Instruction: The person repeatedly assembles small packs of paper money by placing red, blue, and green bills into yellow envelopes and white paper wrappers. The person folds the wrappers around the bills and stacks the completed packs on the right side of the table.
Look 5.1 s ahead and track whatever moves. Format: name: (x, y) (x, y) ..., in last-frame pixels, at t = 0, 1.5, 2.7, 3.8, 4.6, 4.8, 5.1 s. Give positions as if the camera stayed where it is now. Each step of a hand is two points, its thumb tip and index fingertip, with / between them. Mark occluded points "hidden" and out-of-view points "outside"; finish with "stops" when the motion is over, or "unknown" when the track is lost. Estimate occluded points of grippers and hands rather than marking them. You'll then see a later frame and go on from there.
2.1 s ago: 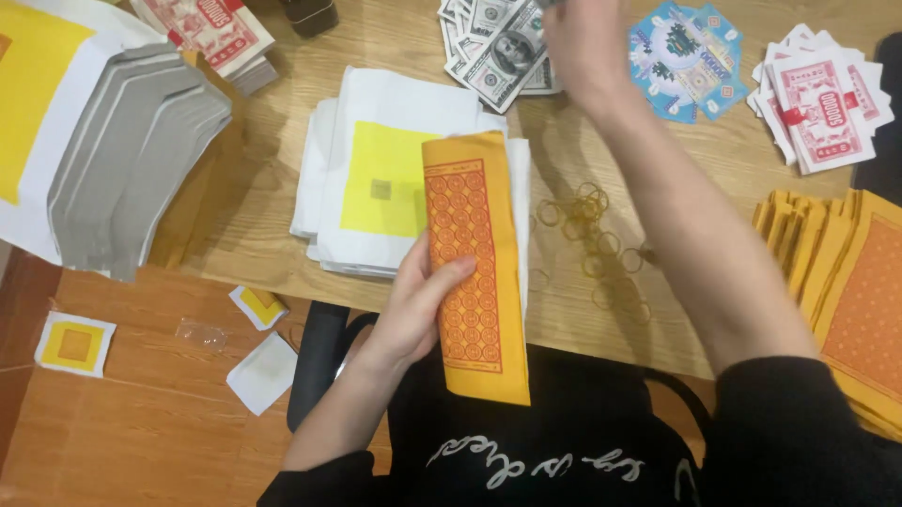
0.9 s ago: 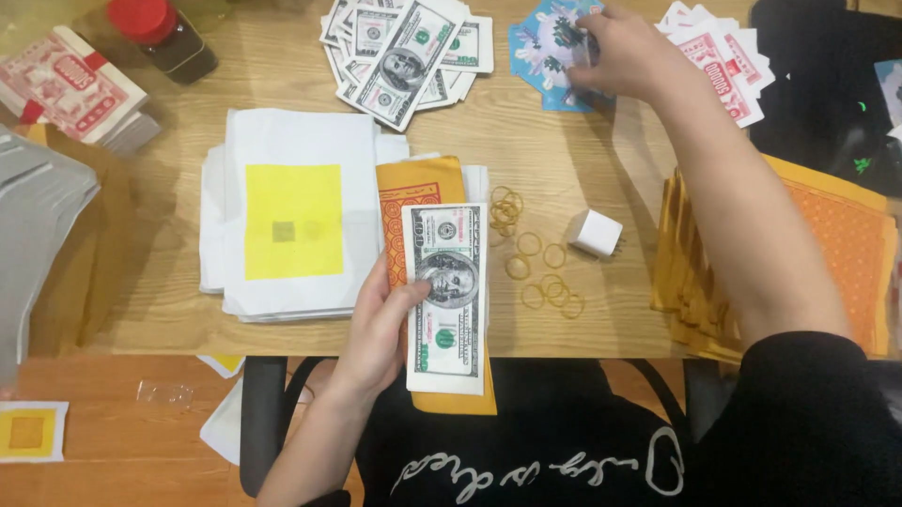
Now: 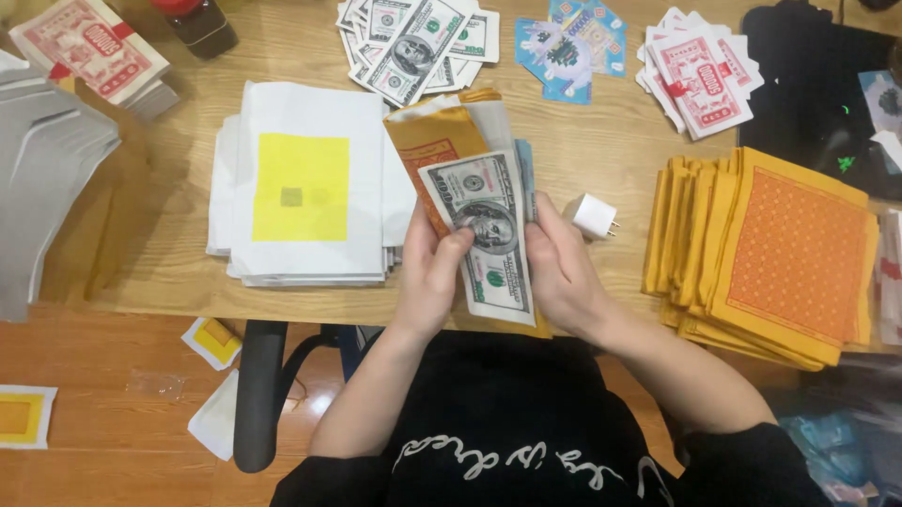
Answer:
folded yellow paper with orange pattern: (462, 208) (518, 235) (359, 223) (453, 256) (483, 297) (492, 295) (483, 272)
green hundred-dollar bill: (483, 237) (527, 248) (371, 257) (454, 275) (470, 306) (483, 306) (480, 287)
red and white bill with red band: (702, 82) (572, 234) (405, 252) (472, 270) (488, 316) (498, 317) (501, 292)
left hand: (463, 228)/(455, 180) (499, 235)/(504, 191) (359, 238)/(368, 206) (449, 248)/(453, 214) (478, 276)/(493, 257) (490, 281)/(502, 260) (474, 250)/(486, 242)
right hand: (538, 223)/(497, 193) (567, 268)/(534, 234) (529, 194)/(525, 180) (509, 173)/(512, 177) (539, 286)/(542, 302) (544, 300)/(559, 320) (614, 299)/(593, 241)

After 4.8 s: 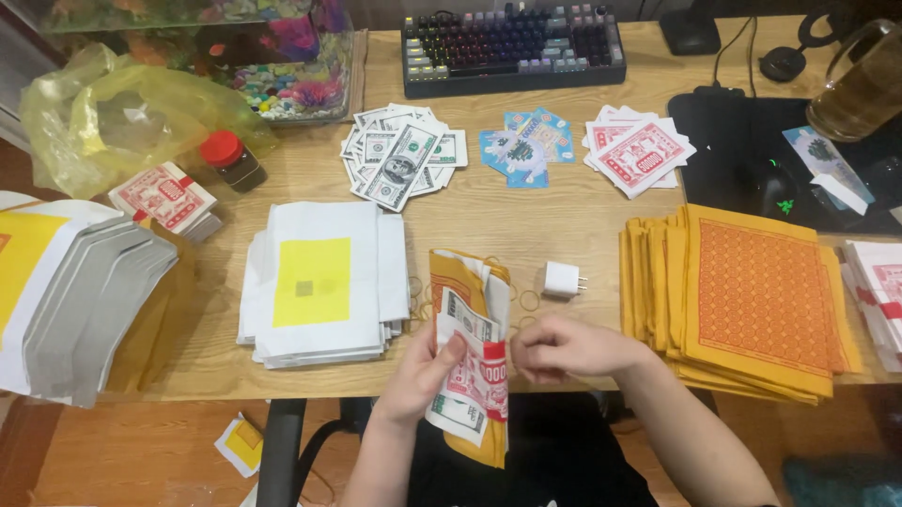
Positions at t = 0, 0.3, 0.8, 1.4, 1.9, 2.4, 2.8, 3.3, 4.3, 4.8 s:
folded yellow paper with orange pattern: (469, 355) (456, 335) (524, 276) (547, 278) (549, 231) (714, 295) outside outside hidden hidden
green hundred-dollar bill: (462, 366) (455, 347) (513, 308) (530, 275) (545, 247) (701, 311) outside outside hidden hidden
red and white bill with red band: (476, 375) (473, 350) (519, 312) (534, 280) (548, 253) (712, 313) outside outside hidden hidden
left hand: (463, 341)/(477, 324) (445, 316)/(458, 309) (516, 333)/(482, 306) (426, 330)/(459, 288) (504, 281)/(494, 223) (560, 342)/(562, 282) (434, 328)/(450, 297) (431, 321)/(450, 296) (289, 282)/(258, 267) (302, 276)/(254, 251)
right hand: (518, 356)/(534, 373) (572, 347)/(543, 297) (517, 314)/(536, 297) (537, 273)/(542, 255) (543, 283)/(549, 261) (760, 278)/(749, 266) outside outside unknown

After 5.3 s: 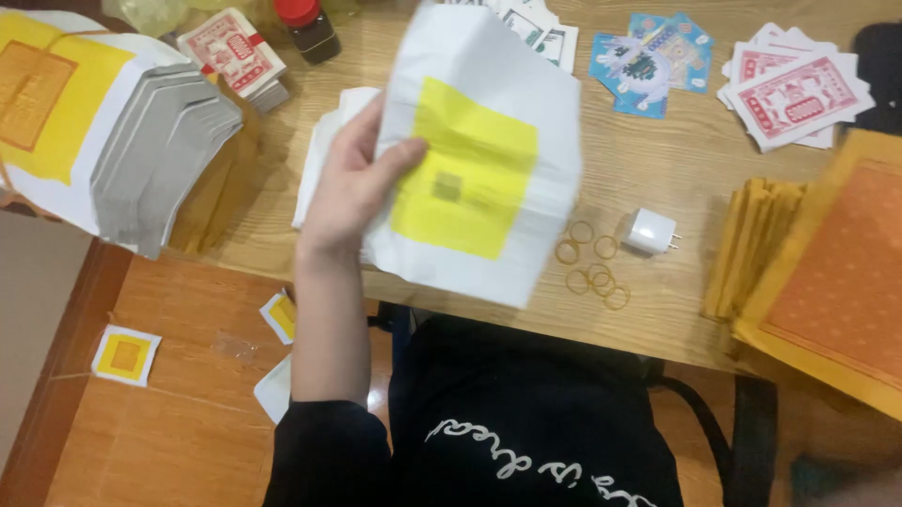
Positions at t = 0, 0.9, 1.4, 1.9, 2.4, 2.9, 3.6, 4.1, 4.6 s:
white paper with yellow square: (472, 162) (687, 255) (680, 248) (691, 253) (707, 275) (702, 331) (624, 357) hidden hidden
yellow paper with orange pattern: (839, 268) (754, 121) (748, 116) (755, 125) (769, 162) (735, 304) (688, 314) (648, 341) (571, 307)
left hand: (434, 143)/(430, 86) (636, 193)/(639, 200) (628, 192)/(631, 193) (626, 210)/(598, 156) (648, 255)/(652, 238) (689, 321)/(711, 293) (575, 274)/(628, 273) (632, 313)/(649, 312) (555, 287)/(576, 269)
right hand: (888, 286)/outside (771, 302)/(814, 248) (759, 307)/(794, 260) (745, 299)/(799, 256) (770, 323)/(812, 280) (782, 367)/(730, 317) (820, 325)/(761, 285) (772, 205)/(713, 179) (672, 65)/(661, 58)

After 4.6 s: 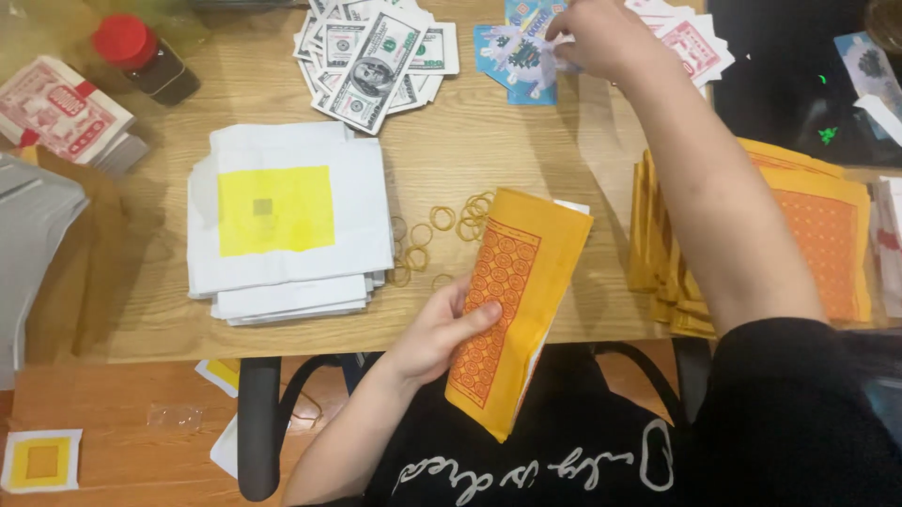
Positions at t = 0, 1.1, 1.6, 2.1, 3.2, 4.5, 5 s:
yellow paper with orange pattern: (517, 310) (349, 203) (325, 208) (232, 235) (314, 201) (378, 204) (503, 197)
blue paper bill: (527, 56) (482, 86) (337, 210) (243, 243) (346, 240) (386, 220) (505, 203)
red and white paper bill: (691, 49) (691, 49) (691, 49) (691, 49) (691, 49) hidden (567, 235)
left hand: (496, 309)/(513, 281) (350, 215)/(333, 186) (331, 230)/(306, 201) (237, 256)/(230, 224) (354, 259)/(333, 216) (392, 231)/(375, 187) (487, 206)/(497, 168)
right hand: (562, 48)/(550, 41) (468, 103)/(468, 47) (341, 176)/(342, 157) (409, 86)/(358, 60) (377, 233)/(364, 209) unknown

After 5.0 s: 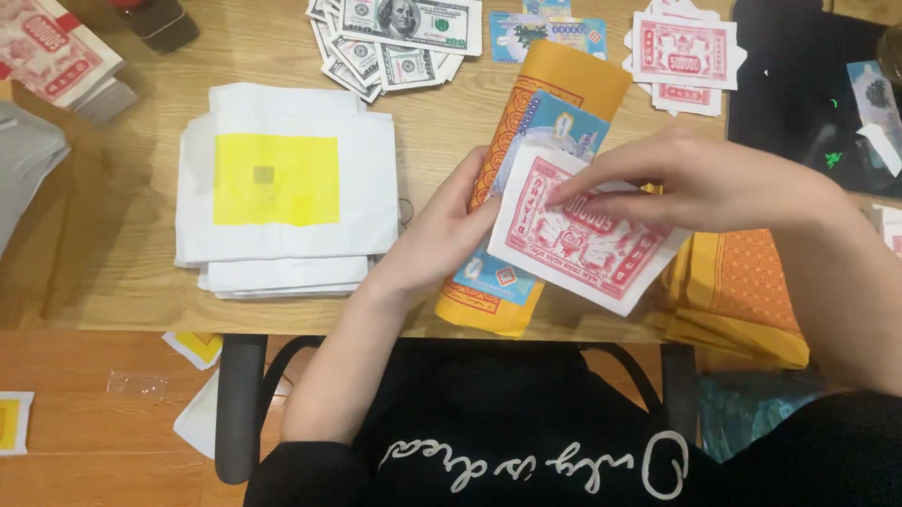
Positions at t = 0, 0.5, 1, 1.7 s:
yellow paper with orange pattern: (533, 183) (520, 180) (506, 179) (533, 188)
blue paper bill: (536, 190) (519, 190) (496, 193) (529, 202)
red and white paper bill: (589, 230) (571, 223) (635, 211) (634, 192)
left hand: (518, 191)/(528, 153) (509, 188)/(510, 158) (473, 181)/(489, 148) (505, 201)/(514, 163)
right hand: (597, 213)/(555, 204) (594, 202)/(566, 144) (649, 188)/(618, 143) (633, 215)/(639, 158)

